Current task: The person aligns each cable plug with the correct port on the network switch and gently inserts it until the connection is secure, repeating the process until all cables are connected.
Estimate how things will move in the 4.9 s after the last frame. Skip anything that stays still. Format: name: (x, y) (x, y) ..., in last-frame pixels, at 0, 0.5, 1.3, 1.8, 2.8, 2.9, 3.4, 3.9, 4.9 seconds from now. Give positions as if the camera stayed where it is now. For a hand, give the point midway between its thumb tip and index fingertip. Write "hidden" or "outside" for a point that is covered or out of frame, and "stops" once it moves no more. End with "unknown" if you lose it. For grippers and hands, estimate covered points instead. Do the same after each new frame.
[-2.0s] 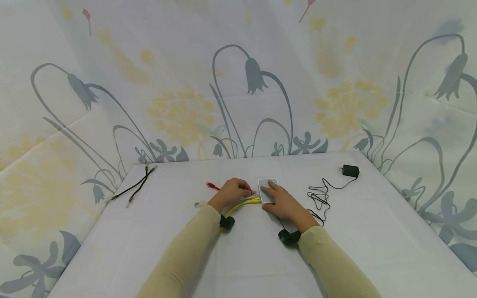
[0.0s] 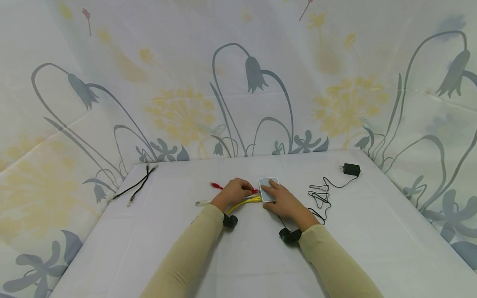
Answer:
left hand: (255, 191) (255, 192) (255, 191) (255, 192) (251, 191) (249, 192) (239, 191) (228, 188) (193, 184)

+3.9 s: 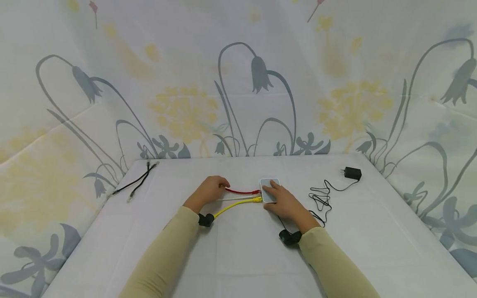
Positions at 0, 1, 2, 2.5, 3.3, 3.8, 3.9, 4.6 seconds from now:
black network cable: (136, 180) (136, 180) (136, 180) (136, 180) (136, 179) (137, 180) (137, 180) (146, 174)
left hand: (229, 187) (194, 182) (155, 179) (138, 182) (127, 189) (128, 191) (129, 191) (144, 185)

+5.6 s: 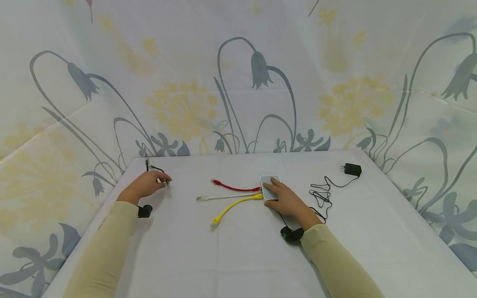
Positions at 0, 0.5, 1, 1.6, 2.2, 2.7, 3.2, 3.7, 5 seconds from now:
black network cable: (160, 171) (160, 172) (167, 183) (175, 186) (185, 185) (193, 183) (200, 182) (207, 181) (221, 183)
left hand: (172, 182) (183, 182) (195, 181) (203, 180) (212, 179) (219, 177) (225, 176) (233, 178) (247, 178)

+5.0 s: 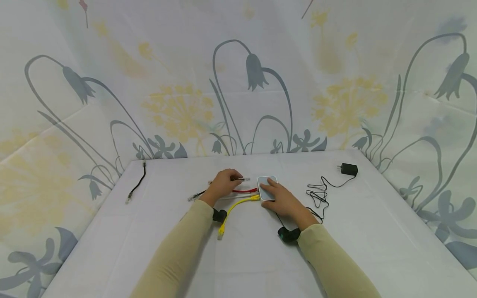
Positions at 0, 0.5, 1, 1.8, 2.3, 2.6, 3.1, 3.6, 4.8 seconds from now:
black network cable: (218, 185) (220, 186) (224, 189) stops
left hand: (244, 179) (248, 182) (251, 185) stops

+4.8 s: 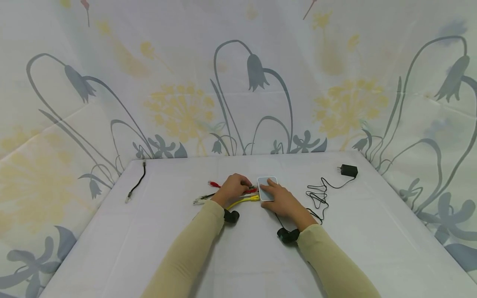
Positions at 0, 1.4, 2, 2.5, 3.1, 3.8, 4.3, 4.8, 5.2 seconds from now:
left hand: (252, 187) (249, 187) (232, 189) (225, 192) (211, 188) (188, 184) (172, 184) (157, 184) (150, 186)

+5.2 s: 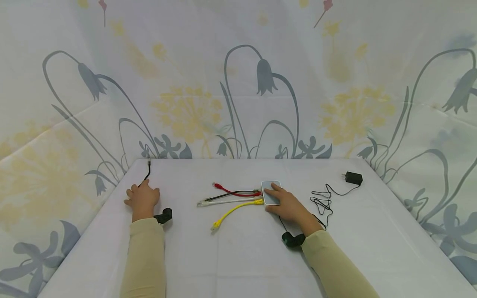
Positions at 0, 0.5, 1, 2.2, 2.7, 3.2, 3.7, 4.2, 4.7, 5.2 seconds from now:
black network cable: (144, 181) (144, 182) (144, 182) (148, 174) (159, 172) (161, 174) (162, 176) (167, 179) (171, 183) (174, 184)
left hand: (155, 185) (152, 191) (150, 195) (155, 182) (168, 182) (172, 182) (178, 184) (185, 183) (193, 182) (198, 177)

